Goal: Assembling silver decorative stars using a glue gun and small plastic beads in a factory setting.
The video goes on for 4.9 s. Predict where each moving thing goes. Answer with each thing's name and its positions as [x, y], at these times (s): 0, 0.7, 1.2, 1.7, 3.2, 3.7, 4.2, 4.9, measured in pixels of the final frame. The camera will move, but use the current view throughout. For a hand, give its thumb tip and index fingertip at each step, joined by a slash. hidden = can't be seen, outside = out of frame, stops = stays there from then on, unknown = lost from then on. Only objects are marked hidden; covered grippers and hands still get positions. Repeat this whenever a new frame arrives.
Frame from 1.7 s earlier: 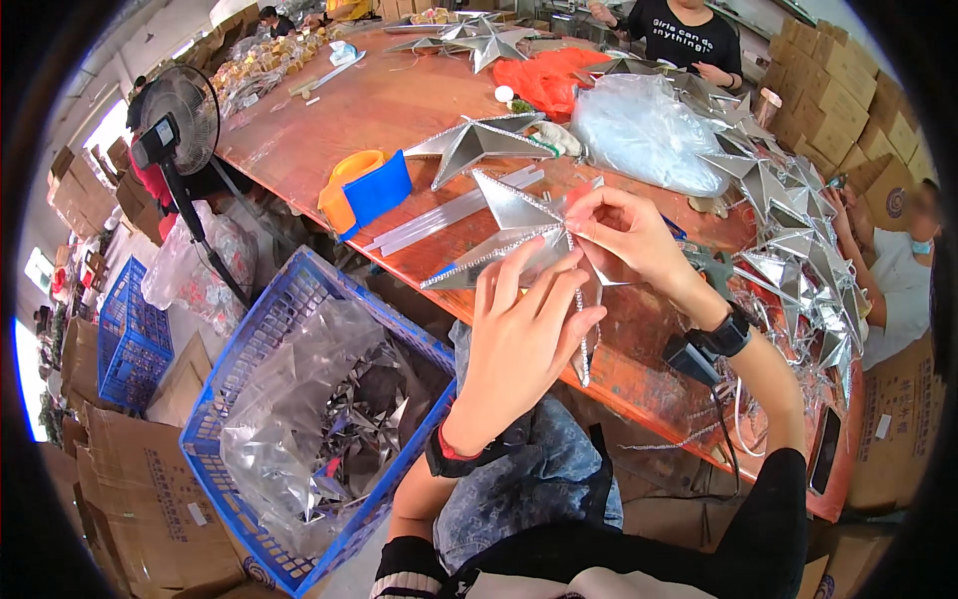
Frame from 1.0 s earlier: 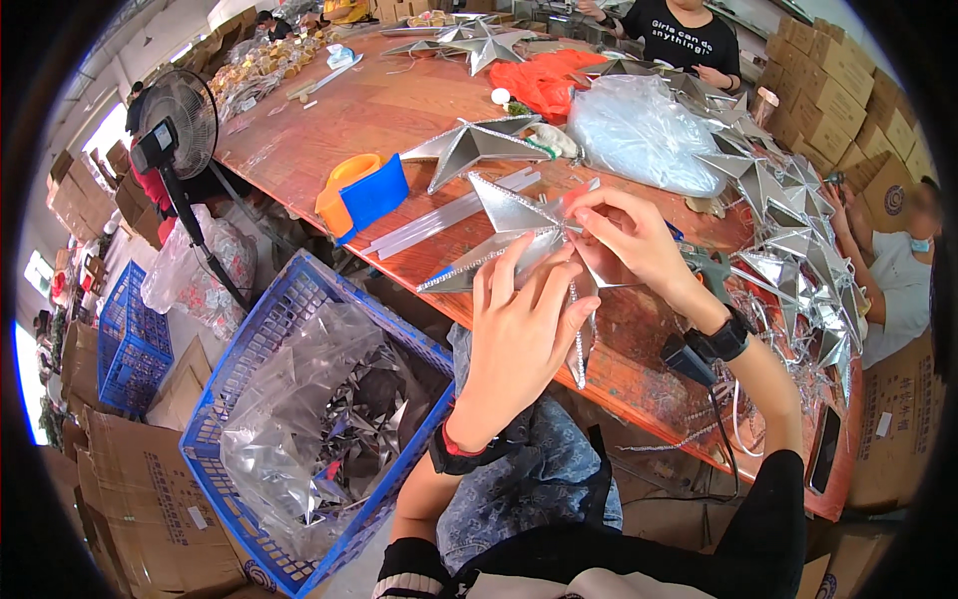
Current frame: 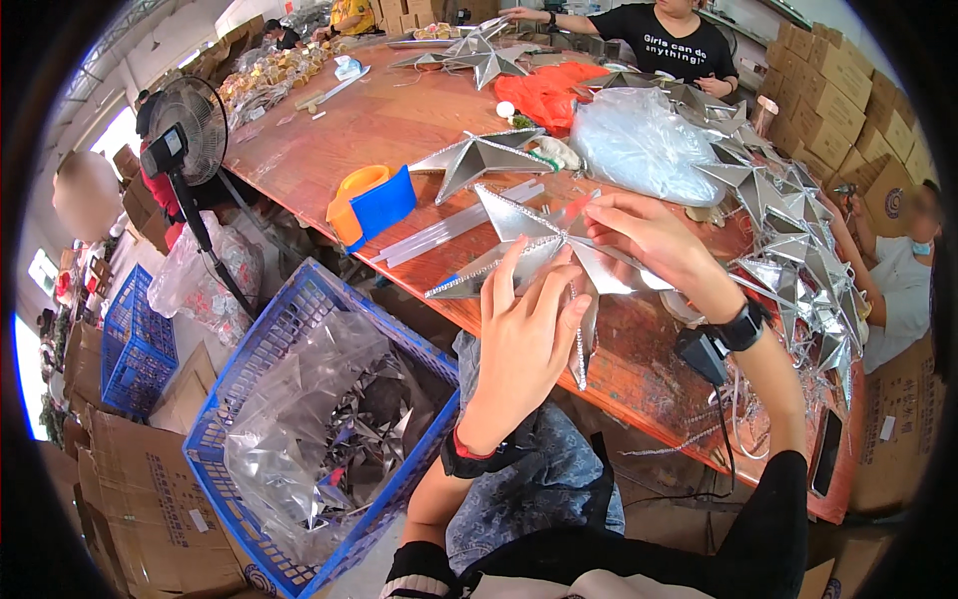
silver star with bead trim: [554, 244] [549, 255] [522, 248] [531, 253] [552, 257] stops
left hand: [580, 300]/[570, 275] [574, 347]/[524, 314] [446, 295]/[435, 262] [443, 274]/[453, 245] [646, 422]/[647, 412] [646, 419]/[648, 406] [573, 428]/[562, 435] [405, 365]/[376, 343]
right hand: [601, 206]/[586, 216] [725, 358]/[727, 380] [740, 318]/[734, 348] [720, 322]/[718, 324] [685, 405]/[652, 417] [685, 399]/[652, 410] [704, 369]/[705, 405] [691, 378]/[650, 404]

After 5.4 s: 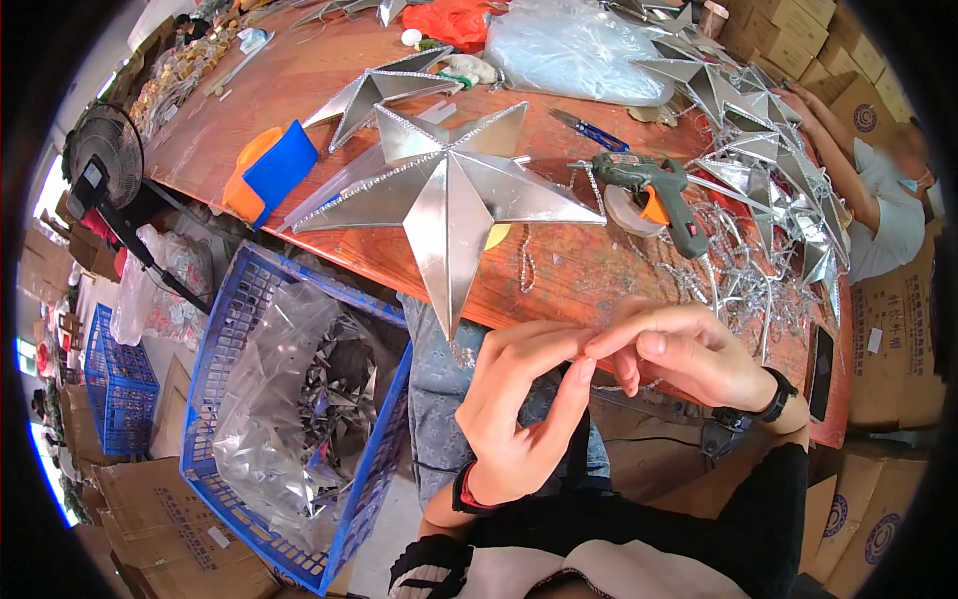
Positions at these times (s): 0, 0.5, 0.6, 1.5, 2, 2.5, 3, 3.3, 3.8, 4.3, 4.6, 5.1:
green glue gun with orange trigger: [656, 184] [656, 184] [656, 184] [656, 184] [656, 184] [656, 184] [656, 184] [655, 182] [730, 160] [771, 203] [621, 295] [606, 307]
left hand: [584, 358]/[577, 337] [572, 358]/[565, 350] [570, 359]/[562, 353] [575, 377]/[563, 373] [579, 370]/[575, 376] [608, 363]/[606, 346] [202, 401]/[233, 401] [271, 383]/[292, 389] [413, 356]/[432, 334] [476, 384]/[490, 390] [471, 378]/[479, 372] [476, 389]/[494, 397]
right hand: [645, 340]/[586, 354] [628, 366]/[585, 350] [626, 369]/[585, 353] [624, 336]/[580, 366] [638, 328]/[572, 325] [626, 346]/[577, 321] [681, 209]/[687, 203] [675, 205]/[681, 200] [746, 214]/[747, 193] [769, 269]/[761, 238] [626, 349]/[618, 310] [607, 355]/[608, 316]

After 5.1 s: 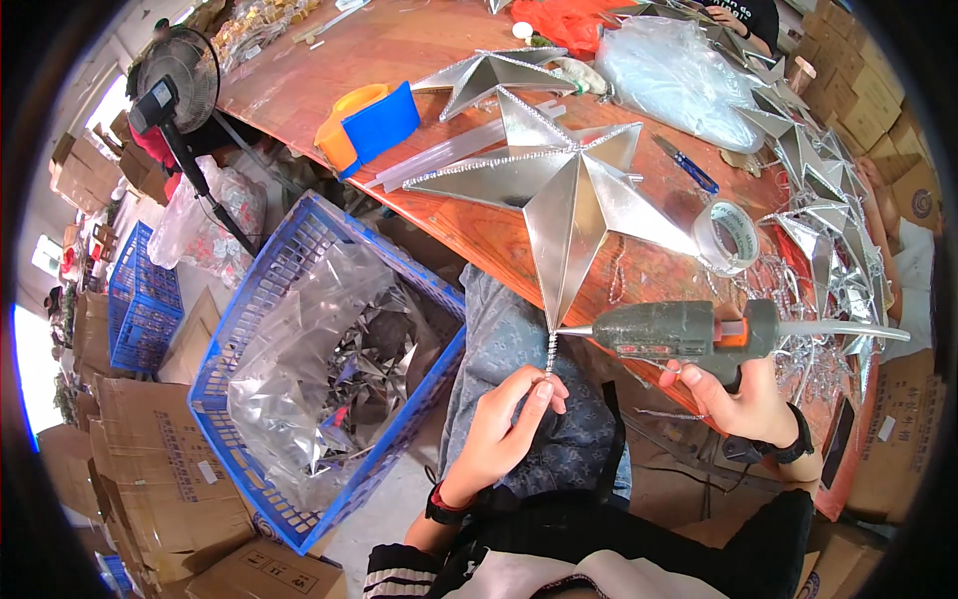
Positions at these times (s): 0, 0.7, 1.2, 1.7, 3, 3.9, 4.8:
green glue gun with orange trigger: [693, 332] [714, 265] [702, 246] [709, 167] [699, 203] [780, 227] [753, 241]
silver bead strand: [551, 356] [550, 358] [550, 360] [550, 362] [551, 362] [541, 359] [551, 376]
right hand: [678, 378]/[685, 342] [701, 307]/[706, 273] [699, 289]/[694, 289] [702, 208]/[695, 239] [698, 241]/[703, 281] [786, 253]/[791, 274] [738, 345]/[737, 348]

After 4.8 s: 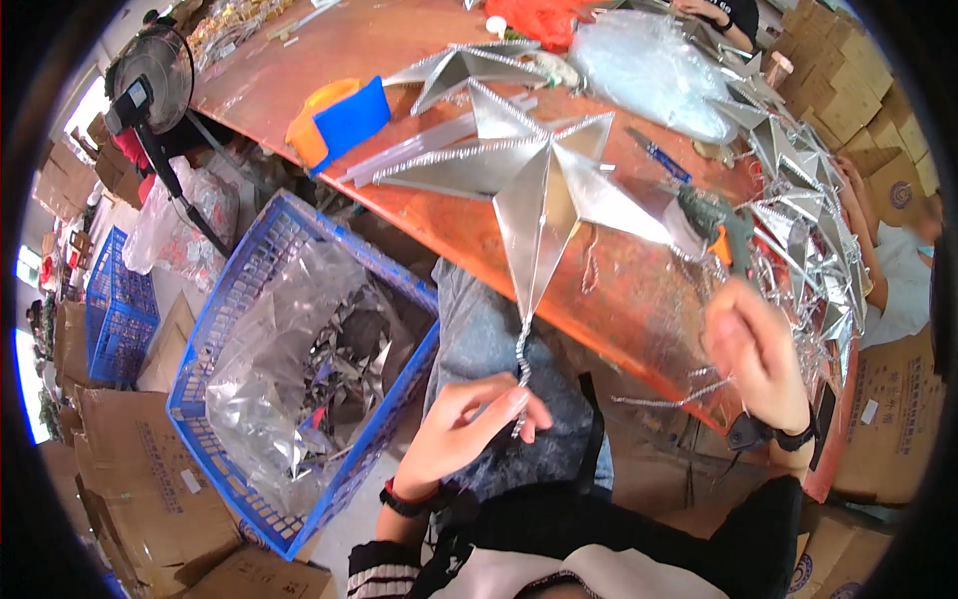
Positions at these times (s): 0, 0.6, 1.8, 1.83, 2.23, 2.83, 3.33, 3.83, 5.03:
silver bead strand: [522, 367] [537, 362] [656, 387] [663, 379] [595, 232] [574, 237] [575, 242] [579, 259] [469, 189]
left hand: [522, 395]/[538, 422] [548, 382]/[560, 416] [545, 272]/[601, 285] [542, 274]/[599, 286] [545, 272]/[599, 287] [545, 272]/[594, 290] [533, 265]/[543, 243] [570, 236]/[565, 202] [402, 244]/[398, 233]
right hand: [711, 327]/[710, 331] [601, 438]/[571, 417] [747, 474]/[735, 479] [756, 429]/[748, 432] [607, 130]/[597, 113] [566, 152]/[561, 146] [563, 153]/[560, 149] [569, 140]/[565, 138] [696, 119]/[689, 160]

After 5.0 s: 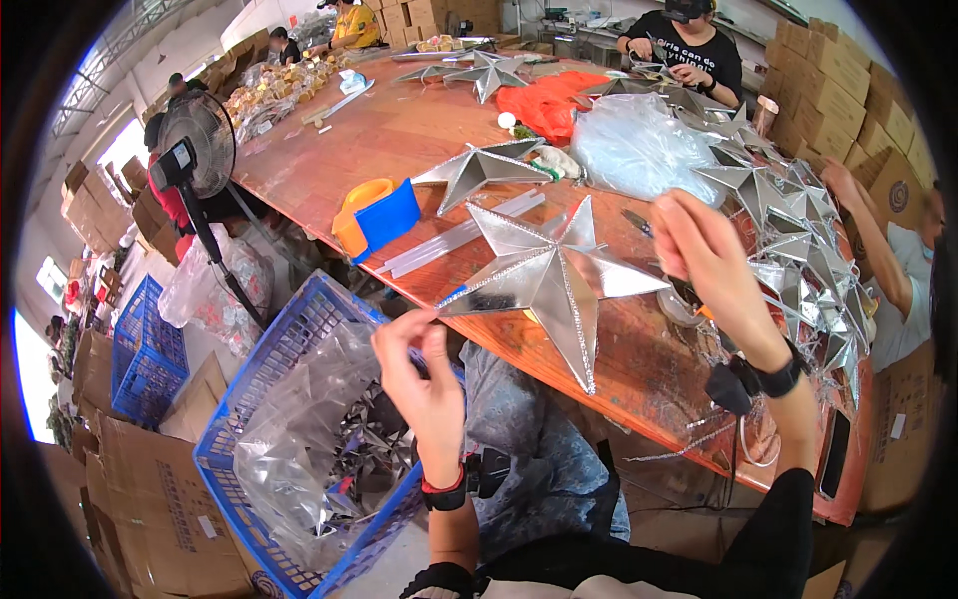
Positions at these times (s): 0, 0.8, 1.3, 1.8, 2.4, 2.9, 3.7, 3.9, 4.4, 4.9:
silver star with bead trim: [554, 270] [545, 270] [541, 285] [561, 276] stops
green glue gun with orange trigger: [708, 287] [708, 287] [708, 287] [708, 287] [708, 287] [712, 292] [758, 309] [724, 363] [703, 383] [712, 360]
left hand: [439, 327]/[436, 318] [586, 350]/[536, 312] [452, 330]/[447, 293] [458, 322]/[437, 286] [400, 350]/[424, 341] [569, 426]/[578, 398] [593, 414]/[617, 424] [588, 416]/[612, 423] stops
right hand: [660, 209]/[659, 243] [711, 354]/[709, 358] [707, 373]/[712, 398] [702, 372]/[696, 377] [700, 398]/[693, 409] [739, 299]/[745, 301] [762, 341]/[750, 317] [721, 404]/[715, 372] [701, 420]/[702, 381] [711, 400]/[712, 344]

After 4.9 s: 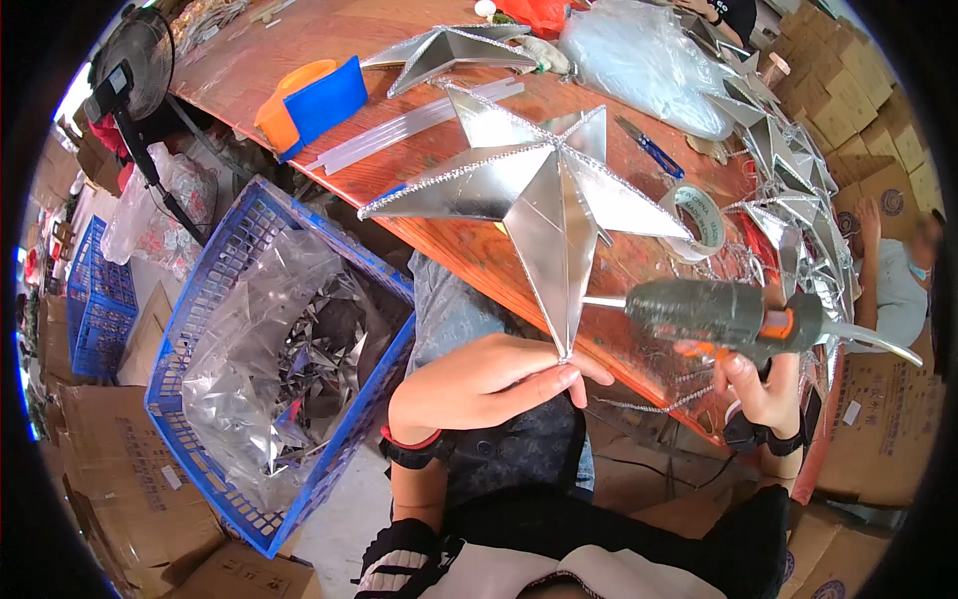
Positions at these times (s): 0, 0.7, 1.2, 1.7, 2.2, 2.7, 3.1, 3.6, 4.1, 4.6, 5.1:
green glue gun with orange trigger: [726, 317] [711, 246] [706, 169] [699, 163] [697, 169] [702, 185] [761, 190] [703, 207] [715, 215] stops
silver bead strand: hidden hidden hidden hidden hidden hidden hidden [547, 371] [536, 387] [569, 395] [611, 461]
left hand: [574, 377]/[599, 376] [571, 377]/[601, 374] [574, 375]/[603, 374] [574, 374]/[599, 372] [574, 374]/[604, 372] [575, 373]/[599, 371] [572, 377]/[594, 373] [535, 407]/[546, 417] [540, 428]/[556, 438] [571, 393]/[600, 396] [560, 393]/[605, 366]
right hand: [717, 365]/[725, 297] [709, 290]/[701, 292] [701, 207]/[686, 236] [693, 196]/[688, 236] [689, 204]/[692, 233] [701, 222]/[697, 255] [762, 225]/[765, 241] [724, 217]/[723, 230] [668, 424]/[670, 412] [624, 451]/[605, 442] [670, 562]/[661, 571]

